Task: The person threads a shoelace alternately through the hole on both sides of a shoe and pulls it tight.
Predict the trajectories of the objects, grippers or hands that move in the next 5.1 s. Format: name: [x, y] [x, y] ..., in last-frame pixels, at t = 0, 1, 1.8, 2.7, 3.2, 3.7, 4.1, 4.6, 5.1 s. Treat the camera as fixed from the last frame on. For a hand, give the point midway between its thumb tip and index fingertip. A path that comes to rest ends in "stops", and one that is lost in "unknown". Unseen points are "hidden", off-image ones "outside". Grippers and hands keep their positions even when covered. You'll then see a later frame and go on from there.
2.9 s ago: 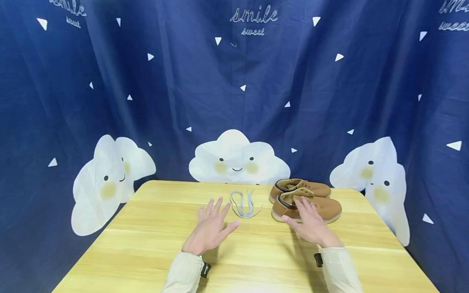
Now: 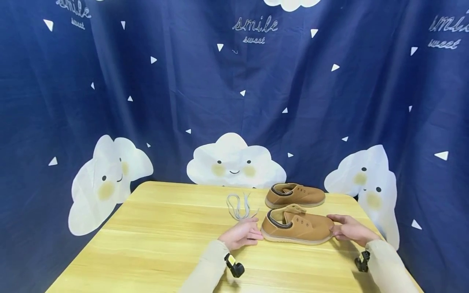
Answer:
brown leather shoe: [298, 227] [269, 246] [247, 251] stops
light gray shoelace: [237, 208] [237, 208] [237, 208] [237, 208] [237, 208] [237, 208] [238, 206] [246, 207] [248, 201]
left hand: [257, 227] [237, 247] [210, 255] [211, 249] [221, 253] [222, 255] [222, 255] [222, 256] [214, 238]
right hand: [330, 225] [301, 250] [278, 254] [278, 249] [261, 213] [240, 216] [242, 209] [255, 209] [249, 195]

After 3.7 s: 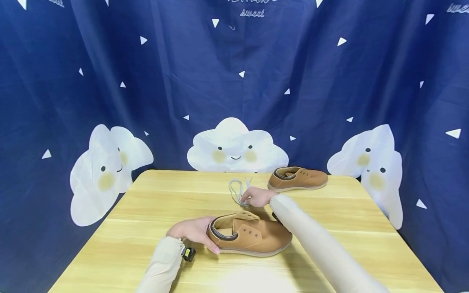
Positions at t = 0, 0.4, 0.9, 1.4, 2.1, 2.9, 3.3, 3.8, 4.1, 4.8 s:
light gray shoelace: [238, 193] [241, 194] [249, 195] [251, 189] [244, 190] [252, 217] [265, 255] [253, 261] [258, 260] [267, 274]
left hand: [226, 242] [226, 242] [226, 243] [217, 226] [233, 196] [209, 214] [229, 229] [241, 236] [238, 238] [240, 243]
right hand: [243, 203] [245, 196] [258, 196] [252, 183] [239, 178] [296, 229] [286, 258] [245, 241] [255, 244] [257, 256]

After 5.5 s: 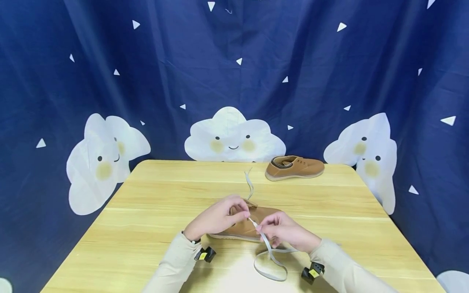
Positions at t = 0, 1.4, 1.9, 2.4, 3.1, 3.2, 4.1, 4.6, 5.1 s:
light gray shoelace: [270, 260] [271, 262] [269, 261] [266, 254] [265, 251] [266, 251] [264, 248] stops
left hand: [248, 218] [256, 215] [256, 211] [256, 203] [246, 205] stops
right hand: [255, 235] [251, 232] [258, 231] [254, 210] [250, 213] [249, 212] [255, 215] [262, 214] [257, 211]

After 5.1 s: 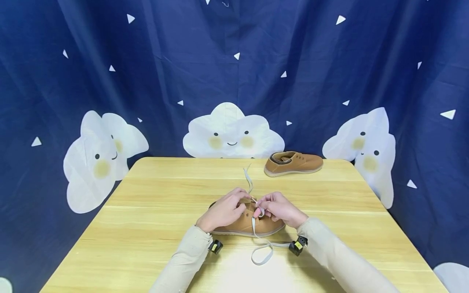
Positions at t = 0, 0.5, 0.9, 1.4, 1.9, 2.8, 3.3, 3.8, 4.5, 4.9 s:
light gray shoelace: [262, 243] [261, 242] [262, 242] [262, 241] [262, 240] [260, 238] [261, 230] [260, 230] [255, 221] [253, 216]
left hand: [247, 202] [247, 202] [247, 202] [249, 198] [250, 199] [247, 190] [241, 207] [240, 212] [241, 207] [240, 207]
right hand: [256, 208] [257, 209] [255, 206] [252, 208] [252, 207] [251, 193] [253, 179] [256, 173] [259, 163] [264, 159]

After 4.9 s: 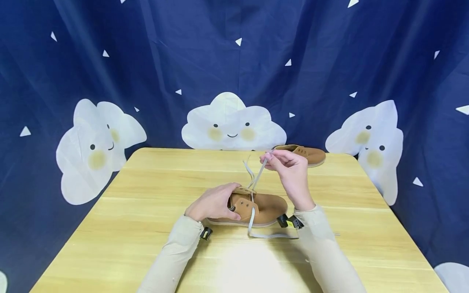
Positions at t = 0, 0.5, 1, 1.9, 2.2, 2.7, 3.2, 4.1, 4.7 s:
light gray shoelace: [253, 213] [254, 210] [254, 205] [253, 200] [253, 201] [253, 207] [254, 206] [255, 208] [254, 211]
right hand: [265, 155] [273, 149] [266, 125] [250, 178] [254, 184] [263, 199] [257, 203] [253, 203] [262, 218]

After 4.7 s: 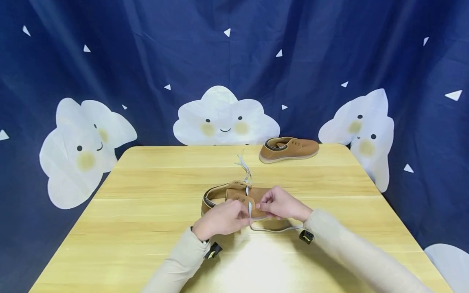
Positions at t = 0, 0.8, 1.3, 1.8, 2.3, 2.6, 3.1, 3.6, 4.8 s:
left hand: [249, 225] [245, 199] [244, 201] [245, 197] [246, 201] [246, 200] [244, 205] [252, 218] [238, 189]
right hand: [257, 213] [252, 225] [256, 222] [249, 215] [253, 212] [253, 214] [258, 196] [247, 198] [250, 180]

